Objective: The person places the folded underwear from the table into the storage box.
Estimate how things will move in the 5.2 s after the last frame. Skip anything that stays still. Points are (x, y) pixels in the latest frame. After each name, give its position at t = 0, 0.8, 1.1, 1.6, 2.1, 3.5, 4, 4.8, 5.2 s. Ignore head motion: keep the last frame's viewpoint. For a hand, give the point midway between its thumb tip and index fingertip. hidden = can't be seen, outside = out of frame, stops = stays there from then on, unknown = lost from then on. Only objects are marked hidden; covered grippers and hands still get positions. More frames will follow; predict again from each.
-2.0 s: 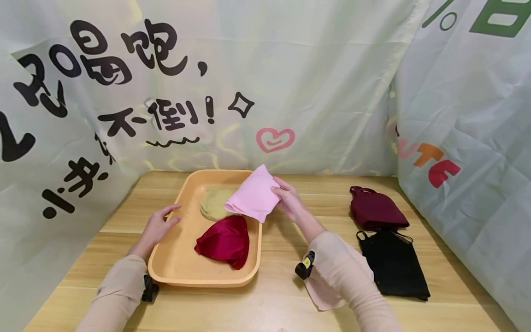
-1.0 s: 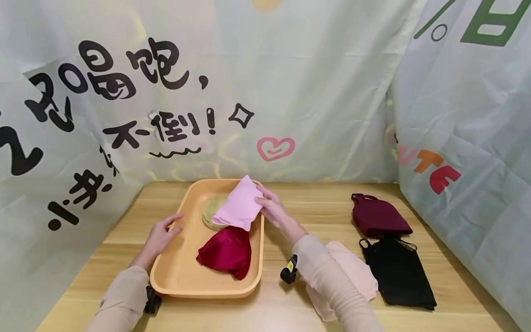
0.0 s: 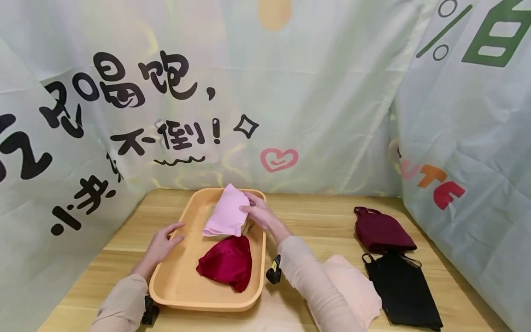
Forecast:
right hand: (245, 200) (242, 201) (244, 201) (250, 201) (261, 206) (321, 245) (331, 258) (343, 272) (346, 274)

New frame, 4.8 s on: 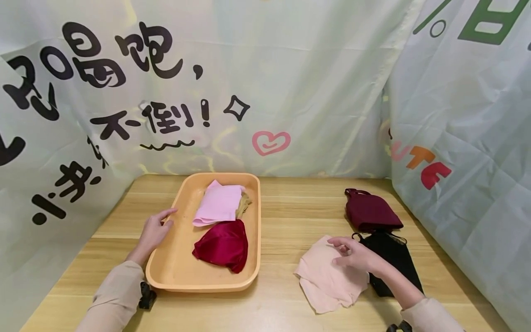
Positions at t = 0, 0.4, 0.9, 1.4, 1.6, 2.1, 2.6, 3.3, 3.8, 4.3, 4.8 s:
folded pale peach bra: (331, 274) (331, 274) (328, 272) (326, 272) (323, 269) (320, 260) (317, 247) (302, 232) (291, 229) (281, 226) (271, 225)
right hand: (334, 254) (337, 256) (335, 252) (332, 252) (332, 249) (329, 236) (327, 224) (320, 211) (310, 207) (298, 204) (286, 204)

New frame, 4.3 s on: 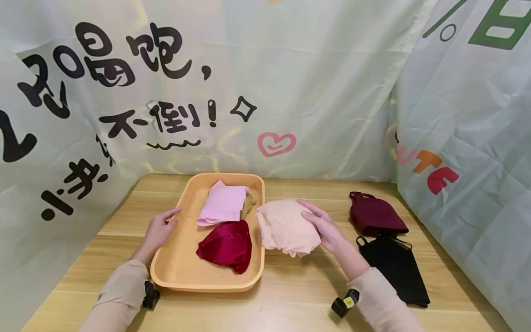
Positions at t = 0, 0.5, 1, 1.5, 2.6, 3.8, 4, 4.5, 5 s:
folded pale peach bra: (288, 227) (278, 226) (266, 226) (253, 226) (236, 232) (211, 224) (207, 222) (221, 230) (229, 235)
right hand: (303, 206) (291, 206) (279, 207) (266, 207) (245, 211) (222, 203) (221, 201) (231, 209) (236, 215)

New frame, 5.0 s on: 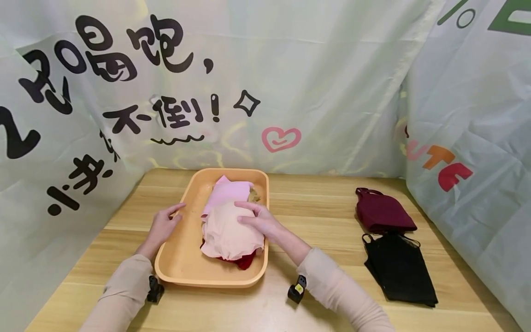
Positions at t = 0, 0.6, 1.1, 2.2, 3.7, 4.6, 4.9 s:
right hand: (239, 212) (245, 220) (247, 221) (265, 212) (306, 198) (325, 193) (332, 193)

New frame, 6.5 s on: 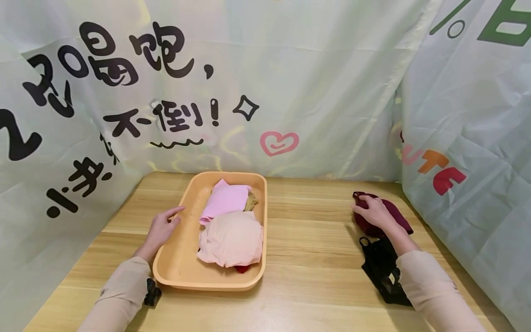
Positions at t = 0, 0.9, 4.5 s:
right hand: (362, 202) (379, 206) unknown

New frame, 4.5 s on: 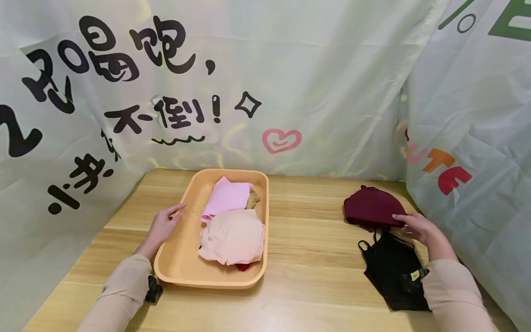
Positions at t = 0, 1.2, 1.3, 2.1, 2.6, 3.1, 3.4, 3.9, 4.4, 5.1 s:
folded burgundy bra with straps: hidden (342, 190) (339, 190) (310, 190) (291, 190) (278, 189) (270, 189) (264, 188) (254, 187) (236, 184)

